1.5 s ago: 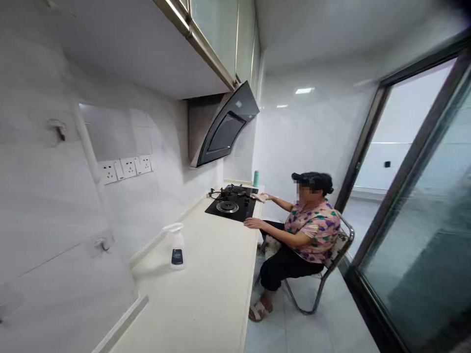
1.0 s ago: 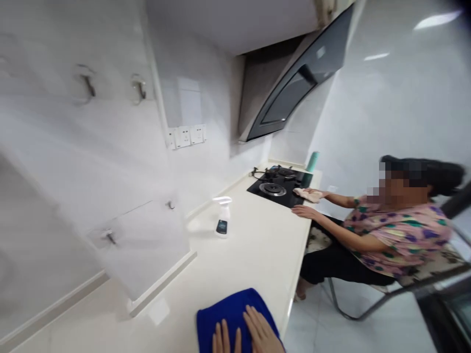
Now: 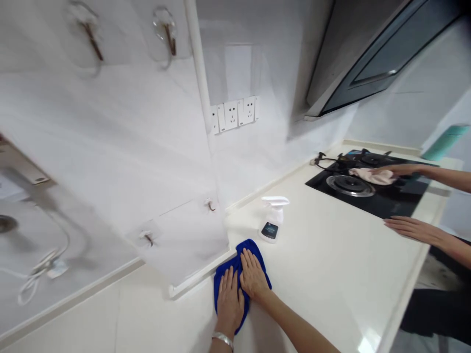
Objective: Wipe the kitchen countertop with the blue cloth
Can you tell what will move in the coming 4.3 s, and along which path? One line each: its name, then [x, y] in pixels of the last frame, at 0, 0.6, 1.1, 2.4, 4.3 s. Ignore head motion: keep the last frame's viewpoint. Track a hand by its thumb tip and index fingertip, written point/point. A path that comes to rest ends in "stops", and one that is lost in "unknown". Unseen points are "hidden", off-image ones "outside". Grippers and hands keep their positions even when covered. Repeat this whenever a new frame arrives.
blue cloth: [240, 281] outside outside outside outside
left hand: [235, 292]/[236, 273] outside outside outside outside
right hand: [239, 273]/[240, 254] outside outside outside/[301, 333] outside

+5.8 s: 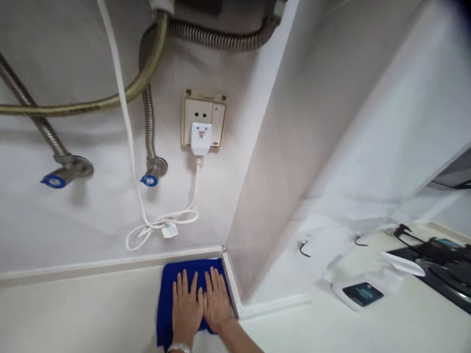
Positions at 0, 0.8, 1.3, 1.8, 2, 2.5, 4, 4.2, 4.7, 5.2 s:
blue cloth: [194, 299] outside outside outside outside [351, 348] hidden hidden hidden hidden
right hand: [202, 292]/[206, 272] outside outside outside outside [366, 352]/[352, 316] outside unknown

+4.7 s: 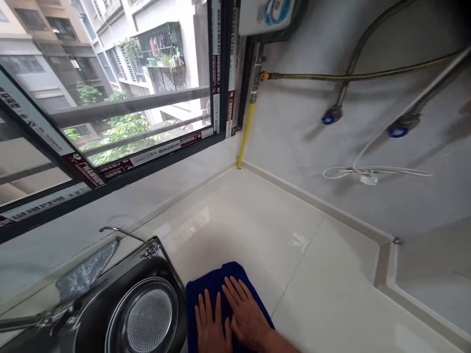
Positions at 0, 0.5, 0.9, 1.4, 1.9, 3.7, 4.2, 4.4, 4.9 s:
blue cloth: [224, 309] [203, 271] [186, 238] [190, 210] [215, 192] outside outside outside outside
left hand: [218, 319]/[218, 295] [201, 276]/[197, 258] [187, 237]/[179, 227] [194, 208]/[186, 201] [219, 190]/[212, 184] unknown
right hand: [236, 317]/[221, 287] [211, 274]/[199, 253] [191, 234]/[186, 222] [197, 206]/[194, 197] [222, 188]/[219, 181] outside/[455, 345] unknown

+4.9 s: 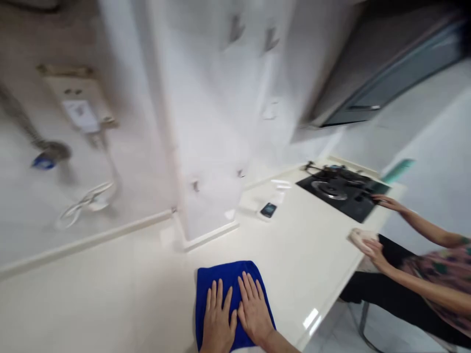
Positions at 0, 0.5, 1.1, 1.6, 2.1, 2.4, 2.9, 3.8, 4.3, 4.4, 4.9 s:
blue cloth: [232, 303] [162, 318] [154, 253] [141, 254] [80, 296] [25, 325] outside hidden outside outside outside
left hand: [229, 307]/[232, 287] [164, 322]/[160, 300] [152, 256]/[155, 241] [136, 256]/[139, 243] [73, 300]/[73, 285] [18, 331]/[13, 316] outside unknown
right hand: [244, 303]/[238, 277] [176, 309]/[168, 283] [162, 252]/[165, 235] [147, 251]/[153, 235] [87, 287]/[90, 266] [36, 313]/[36, 291] outside unknown

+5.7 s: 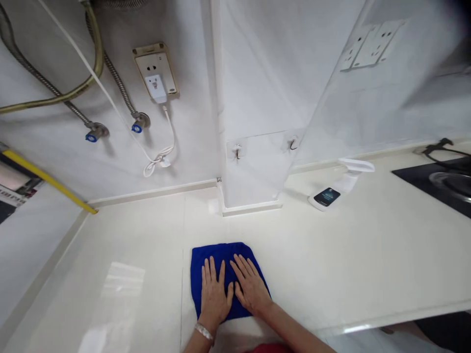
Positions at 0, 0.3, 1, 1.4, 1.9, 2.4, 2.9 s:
blue cloth: [227, 280] [224, 261] [200, 223] [199, 206] [196, 210] [196, 246] [241, 275]
left hand: [226, 283]/[224, 262] [222, 263]/[222, 246] [199, 222]/[198, 211] [197, 205]/[198, 196] [194, 209]/[193, 200] [195, 246]/[191, 232] [239, 277]/[241, 258]
right hand: [239, 285]/[230, 262] [232, 265]/[227, 244] [204, 223]/[206, 208] [203, 207]/[207, 196] [202, 209]/[203, 197] [205, 245]/[201, 229] [254, 282]/[247, 259]

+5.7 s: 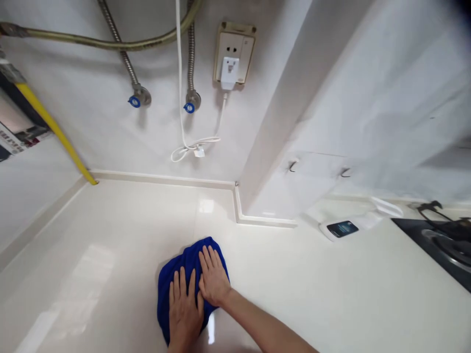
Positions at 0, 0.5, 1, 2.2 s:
blue cloth: [191, 285] [207, 230] [202, 204] [211, 236]
left hand: [195, 291]/[194, 270] [207, 233]/[210, 220] [206, 204]/[206, 195] [215, 240]/[222, 225]
right hand: [197, 276]/[199, 252] [214, 227]/[219, 213] [210, 201]/[208, 191] [222, 237]/[225, 220]

